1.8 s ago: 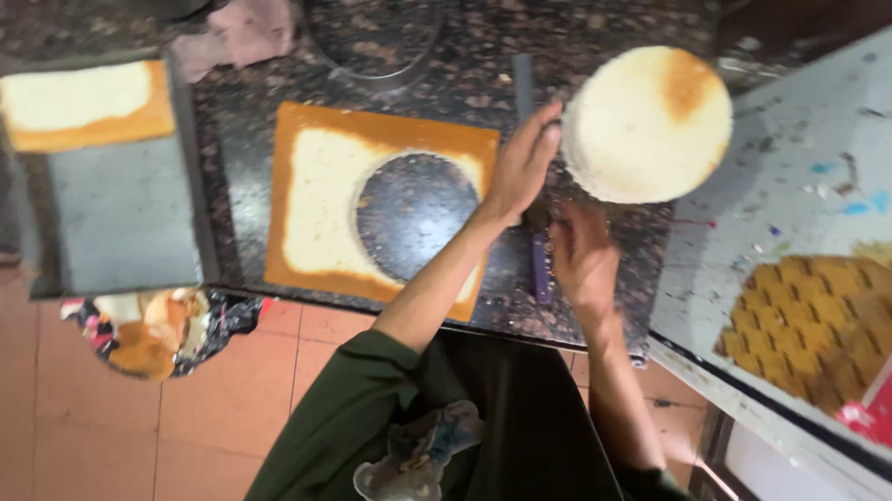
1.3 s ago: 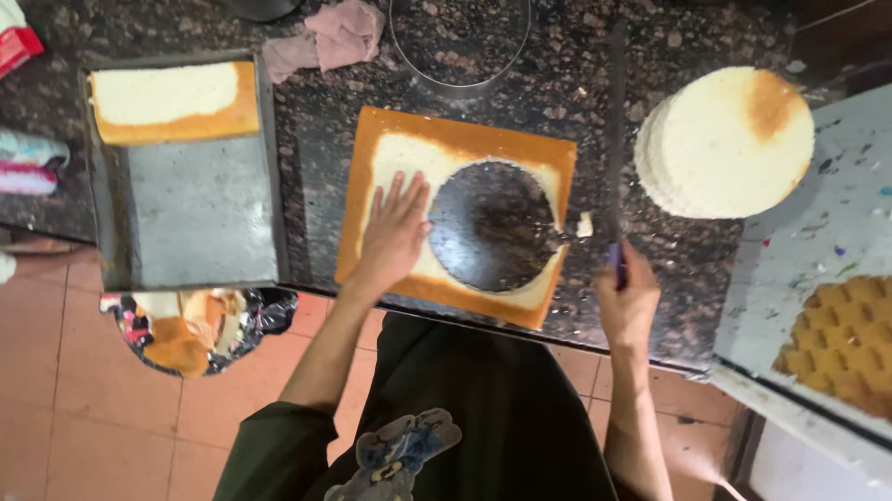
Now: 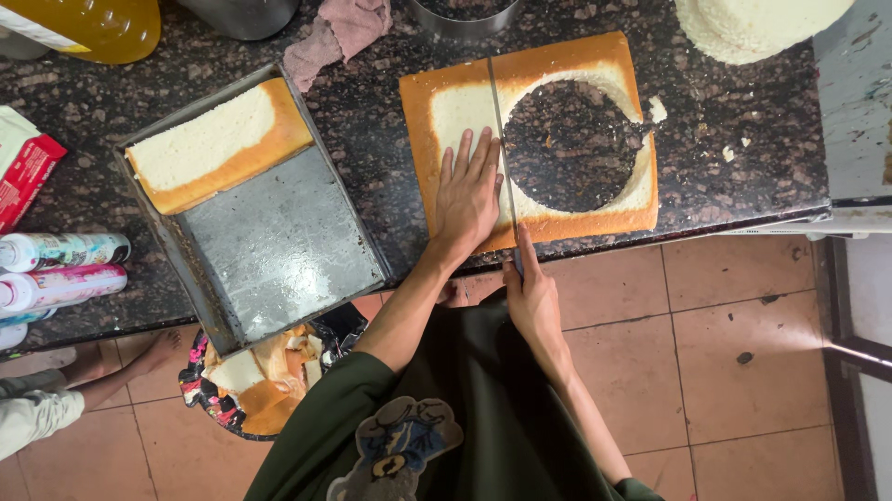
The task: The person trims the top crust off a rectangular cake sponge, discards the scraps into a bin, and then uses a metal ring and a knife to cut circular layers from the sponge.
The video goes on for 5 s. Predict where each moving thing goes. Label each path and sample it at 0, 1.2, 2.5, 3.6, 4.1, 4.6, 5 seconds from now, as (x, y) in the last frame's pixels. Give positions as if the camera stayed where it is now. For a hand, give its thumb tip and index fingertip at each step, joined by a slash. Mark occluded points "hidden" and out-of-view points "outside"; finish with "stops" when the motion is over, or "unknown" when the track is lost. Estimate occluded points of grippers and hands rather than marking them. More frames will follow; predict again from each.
long knife with purple handle: (506, 178) (507, 166) (517, 213) (691, 127) (745, 78) (719, 65) (719, 65)
curved sponge crust offcut: hidden hidden hidden (601, 207) (657, 79) (564, 143) (481, 199)
curved pale sponge offcut: hidden hidden hidden (592, 47) (592, 47) (591, 50) (583, 129)
left hand: (498, 175)/(494, 140) (499, 175)/(495, 139) (500, 173)/(494, 137) (604, 232)/(610, 193) (647, 140)/(637, 105) (572, 150)/(546, 111) (473, 203)/(454, 170)
right hand: (508, 264)/(526, 222) (508, 232)/(522, 188) (525, 311)/(541, 266) (678, 214)/(705, 175) (715, 138)/(721, 112) (612, 46)/(601, 31) (583, 124)/(571, 94)

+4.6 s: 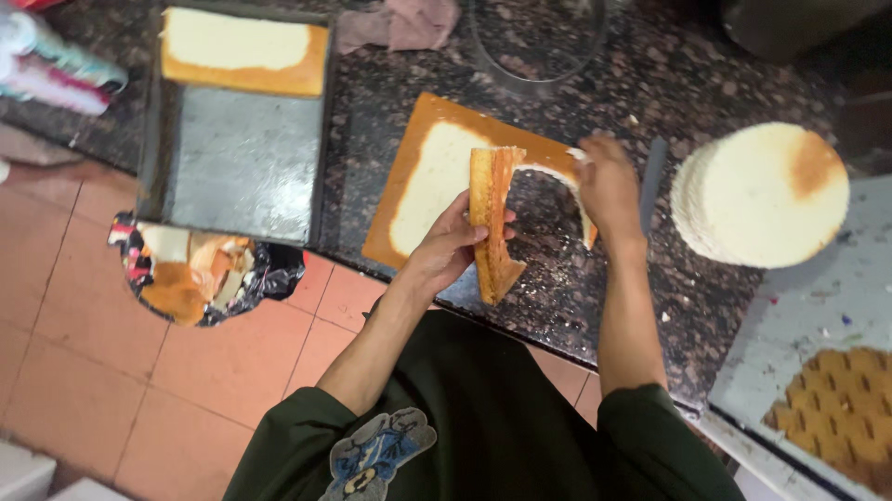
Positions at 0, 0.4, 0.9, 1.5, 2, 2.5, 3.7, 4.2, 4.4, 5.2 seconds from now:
round metal cake ring: (537, 31) (537, 31) (537, 31) (537, 31) (537, 31) (537, 31) (537, 31) (537, 31) (617, 1) (528, 212)
main sponge cake piece: (422, 185) (422, 185) (422, 185) (422, 185) (422, 185) (422, 185) (473, 178) (434, 182) stops
curved sponge crust offcut: (491, 223) (397, 228) (237, 290) (208, 334) (210, 341) hidden hidden hidden hidden hidden
curved pale sponge offcut: (557, 160) (513, 219) (205, 307) (144, 328) (192, 248) (192, 248) (192, 248) (192, 248) (192, 248) hidden
left hand: (489, 234)/(496, 187) (384, 228)/(395, 189) (230, 303)/(244, 263) (207, 326)/(189, 338) (250, 342)/(241, 339) (157, 291)/(165, 273) (442, 164)/(430, 146) (563, 52)/(560, 5) (575, 58)/(564, 32) (442, 224)/(437, 170)
right hand: (590, 163)/(588, 146) (532, 212)/(540, 181) (278, 286)/(274, 240) (216, 318)/(211, 292) (240, 315)/(238, 312) (210, 319)/(199, 303) (634, 266)/(669, 243) (618, 280)/(654, 262) (604, 280)/(629, 260) (575, 262)/(598, 217)

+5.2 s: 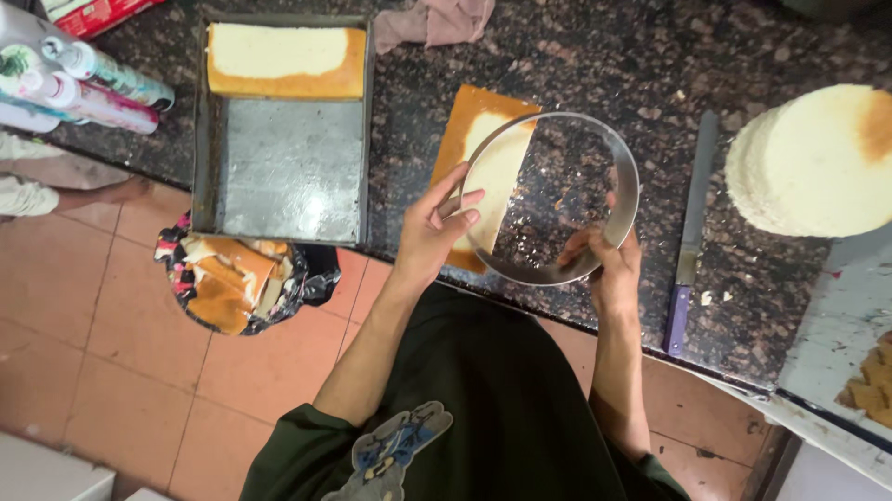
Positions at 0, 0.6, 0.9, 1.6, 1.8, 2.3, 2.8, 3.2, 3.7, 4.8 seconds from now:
round metal cake ring: (549, 198) (537, 201) (535, 192) (499, 204) stops
left hand: (474, 215)/(464, 168) (463, 207)/(458, 157) (443, 164)/(441, 134) (420, 193)/(420, 172) (421, 197)/(422, 174) (423, 198)/(422, 178) (427, 199)/(425, 178) (427, 197)/(425, 178) (427, 197)/(424, 181) (466, 264)/(455, 255)
right hand: (596, 238)/(613, 197) (582, 229)/(598, 203) (571, 216)/(589, 198) (544, 211)/(561, 179) (543, 210)/(563, 180) (547, 209)/(562, 183) (549, 212)/(566, 187) (549, 212)/(565, 186) (548, 211)/(563, 184) (570, 218)/(592, 195)

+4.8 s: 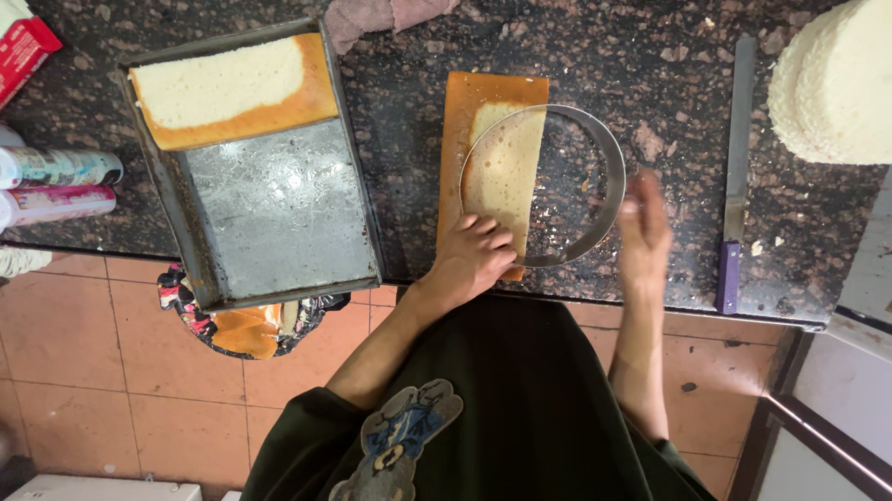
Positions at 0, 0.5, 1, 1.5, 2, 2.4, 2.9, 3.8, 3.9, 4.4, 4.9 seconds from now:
long knife with purple handle: (736, 177) (736, 184) (810, 178) (678, 120) (701, 149) (696, 155) (632, 163) (519, 150) (506, 154) (491, 187) (468, 210)
round metal cake ring: (542, 185) (543, 190) (547, 190) (551, 201) (556, 201) (561, 204) (560, 202) (547, 186) (548, 185) (542, 183) (518, 188)
left hand: (515, 270)/(502, 262) (509, 266)/(500, 266) (512, 269)/(510, 261) (510, 274)/(510, 262) (516, 277)/(513, 266) (517, 279)/(515, 268) (518, 280)/(516, 273) (524, 264)/(522, 265) (525, 263)/(523, 264) (533, 255)/(529, 260) (523, 273)/(522, 270)
right hand: (631, 203)/(655, 171) (726, 287)/(748, 267) outside (801, 144)/(763, 120) (870, 170)/(801, 174) (817, 168)/(771, 182) (682, 192)/(691, 202) (534, 163)/(501, 171) (552, 154)/(500, 177) (587, 199)/(505, 241) (538, 240)/(481, 257)

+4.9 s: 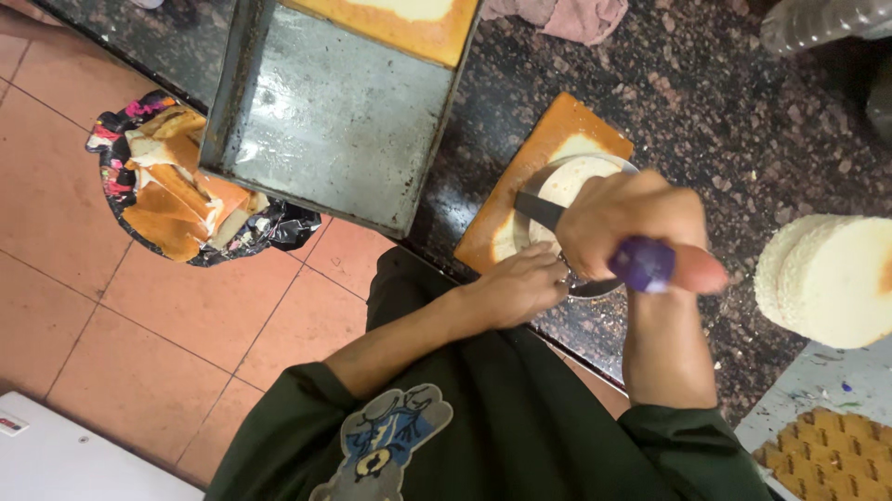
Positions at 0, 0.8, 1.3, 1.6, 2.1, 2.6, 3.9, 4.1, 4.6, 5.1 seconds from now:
long knife with purple handle: (564, 221) (574, 228) (574, 276) (576, 307) (586, 327) (617, 345) (687, 238) (671, 244) stops
round metal cake ring: (583, 225) (599, 188) (608, 182) (604, 178) (598, 171) (592, 172) outside outside outside outside
main sponge cake piece: (545, 191) (545, 191) (545, 191) (545, 191) (545, 191) (545, 191) (545, 191) (545, 191) (584, 157) (544, 157)
left hand: (547, 302)/(546, 298) (569, 130)/(582, 118) (571, 124)/(586, 107) (573, 126)/(582, 109) (574, 121)/(580, 109) (574, 122)/(580, 109) outside outside (625, 81)/(623, 52) (528, 123)/(547, 73)
right hand: (741, 281)/(606, 270) (622, 437)/(619, 313) outside/(597, 395) outside/(617, 445) outside/(659, 490) outside (587, 283)/(592, 277) (598, 249)/(607, 237) (579, 220)/(612, 201) (502, 236)/(543, 199)

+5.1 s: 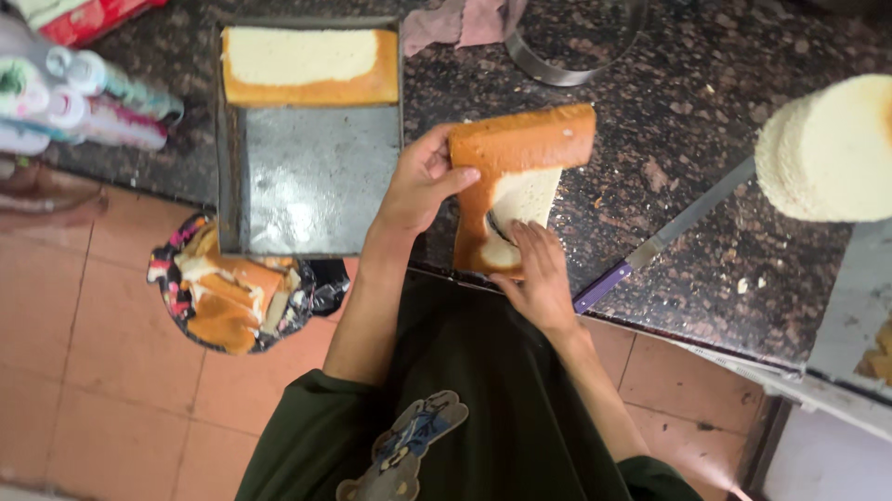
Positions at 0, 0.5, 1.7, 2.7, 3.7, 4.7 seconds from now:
long knife with purple handle: (666, 234) (666, 234) (666, 234) (666, 234) (674, 224) (599, 212)
main sponge cake piece: (527, 205) (527, 205) (527, 205) (527, 205) (608, 175) (609, 186)
C-shaped sponge crust border: (505, 150) (396, 198) (265, 438) (229, 344) stops
left hand: (476, 174)/(476, 133) (343, 246)/(338, 204) (276, 441)/(267, 455) (331, 316)/(337, 316) (654, 209)/(651, 157) (658, 179)/(639, 140)
right hand: (498, 272)/(519, 229) (443, 298)/(440, 249) (317, 386)/(311, 356) (344, 340)/(343, 335) (696, 274)/(757, 251) (656, 271)/(631, 264)

